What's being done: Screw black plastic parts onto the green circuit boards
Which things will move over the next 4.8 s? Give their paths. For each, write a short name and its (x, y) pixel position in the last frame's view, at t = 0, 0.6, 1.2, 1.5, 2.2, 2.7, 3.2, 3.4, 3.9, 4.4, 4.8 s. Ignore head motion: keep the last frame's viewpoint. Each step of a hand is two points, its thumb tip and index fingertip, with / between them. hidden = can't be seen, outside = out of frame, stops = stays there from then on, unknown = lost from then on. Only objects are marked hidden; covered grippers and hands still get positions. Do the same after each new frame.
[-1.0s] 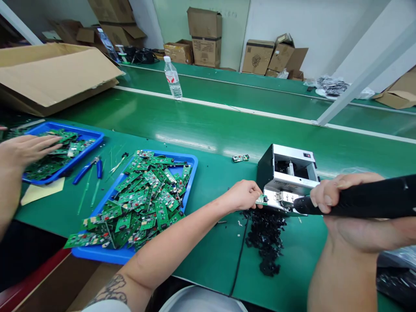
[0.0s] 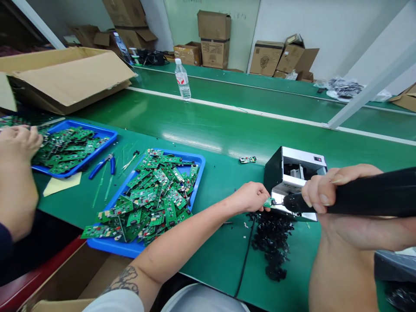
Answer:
black electric screwdriver: (361, 195) hidden (349, 221) (347, 224) (320, 221) stops
green circuit board: (268, 203) (267, 202) (256, 200) (253, 202) (256, 205) (262, 216) (270, 239) (271, 238) (271, 237) (274, 234) (274, 235)
left hand: (266, 199)/(269, 201) (266, 198)/(269, 202) (257, 200)/(262, 199) (256, 202)/(256, 198) (262, 211)/(260, 209) (266, 221)/(270, 221) (276, 242)/(277, 238) (276, 242)/(278, 236) (276, 240)/(280, 239) (276, 235)/(282, 237) (277, 235)/(283, 237)
right hand: outside/(334, 179) outside/(324, 188) unknown

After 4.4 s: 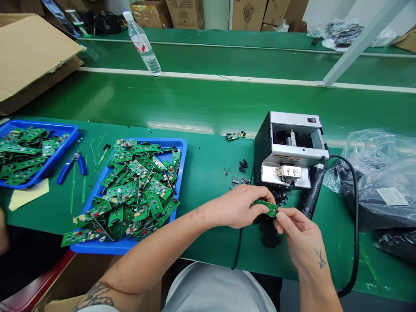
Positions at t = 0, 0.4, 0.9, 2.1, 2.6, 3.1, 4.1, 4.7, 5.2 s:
black electric screwdriver: (313, 191) (313, 191) (313, 191) hidden (385, 167) (379, 158) (367, 137) (389, 157) (383, 160)
green circuit board: (267, 208) (267, 209) (262, 202) (260, 175) stops
left hand: (268, 209)/(275, 210) (269, 210)/(276, 210) (266, 203)/(271, 202) (265, 176)/(258, 175) stops
right hand: (279, 214)/(275, 212) (279, 215)/(275, 213) (301, 208)/(297, 199) unknown

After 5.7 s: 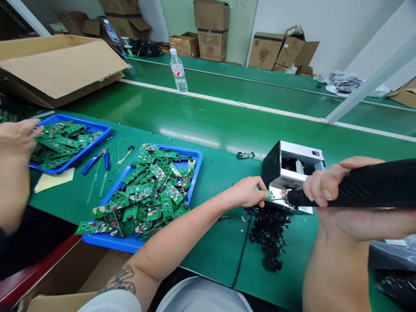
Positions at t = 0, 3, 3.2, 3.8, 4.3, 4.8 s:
green circuit board: hidden hidden hidden (185, 149) (225, 185) (233, 197)
left hand: (271, 196)/(265, 195) (193, 167)/(189, 165) (191, 158)/(189, 154) (185, 143)/(181, 143) (233, 173)/(233, 180) (238, 197)/(239, 196)

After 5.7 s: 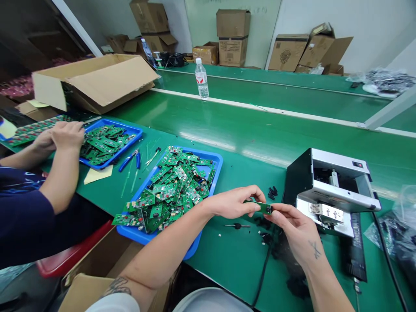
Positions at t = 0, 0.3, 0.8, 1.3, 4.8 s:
green circuit board: (262, 207) (262, 211) (262, 207) (261, 208) (292, 209)
small black plastic part: (268, 209) (269, 212) (268, 210) (269, 210) (300, 210)
left hand: (261, 209)/(264, 206) (260, 211)/(266, 207) (260, 208)/(265, 206) (262, 207)/(264, 205) (296, 209)/(292, 207)

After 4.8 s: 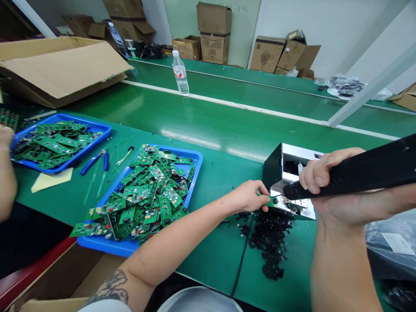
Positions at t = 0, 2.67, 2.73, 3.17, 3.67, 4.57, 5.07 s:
black electric screwdriver: (358, 172) (363, 193) (363, 194) (336, 213) (325, 221) (319, 224) (319, 224)
green circuit board: (268, 200) (270, 201) (270, 201) (262, 199) (248, 204) (253, 212) (257, 235)
left hand: (271, 200)/(268, 198) (272, 201)/(267, 200) (272, 201)/(268, 200) (264, 199)/(263, 198) (252, 204)/(248, 198) (260, 219)/(263, 220) (260, 237)/(258, 236)
right hand: outside/(327, 172) outside/(330, 185) outside/(330, 184) unknown

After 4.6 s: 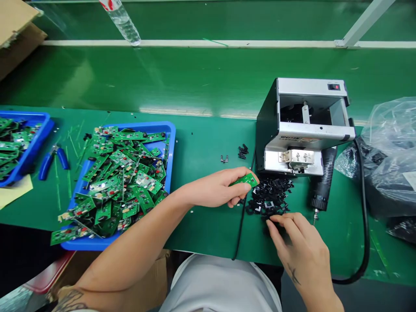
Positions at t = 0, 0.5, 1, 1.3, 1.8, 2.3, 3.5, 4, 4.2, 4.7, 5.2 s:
black electric screwdriver: (324, 178) (324, 178) (324, 178) (324, 178) (324, 178) (324, 178) (324, 178) (409, 183) outside hidden hidden
green circuit board: (246, 181) (252, 205) (260, 215) (261, 219) (262, 221) (265, 220) (261, 184) (255, 164) (256, 164) (260, 164) (261, 164)
small black plastic part: hidden (267, 216) (271, 217) (271, 223) (272, 226) (274, 224) hidden hidden hidden hidden hidden
left hand: (254, 188)/(258, 187) (256, 206)/(254, 205) (263, 216)/(262, 214) (263, 221)/(265, 215) (264, 223)/(266, 223) (266, 220)/(269, 223) (266, 184)/(264, 183) (260, 164)/(258, 165) (263, 164)/(257, 162) (268, 163)/(257, 162) (268, 164)/(258, 164)
right hand: (272, 224)/(274, 220) (272, 222)/(269, 218) (276, 223)/(272, 222) (277, 225)/(273, 225) (278, 230)/(273, 230) (279, 228)/(276, 232) (322, 180)/(335, 175) (376, 180)/(364, 168) outside unknown

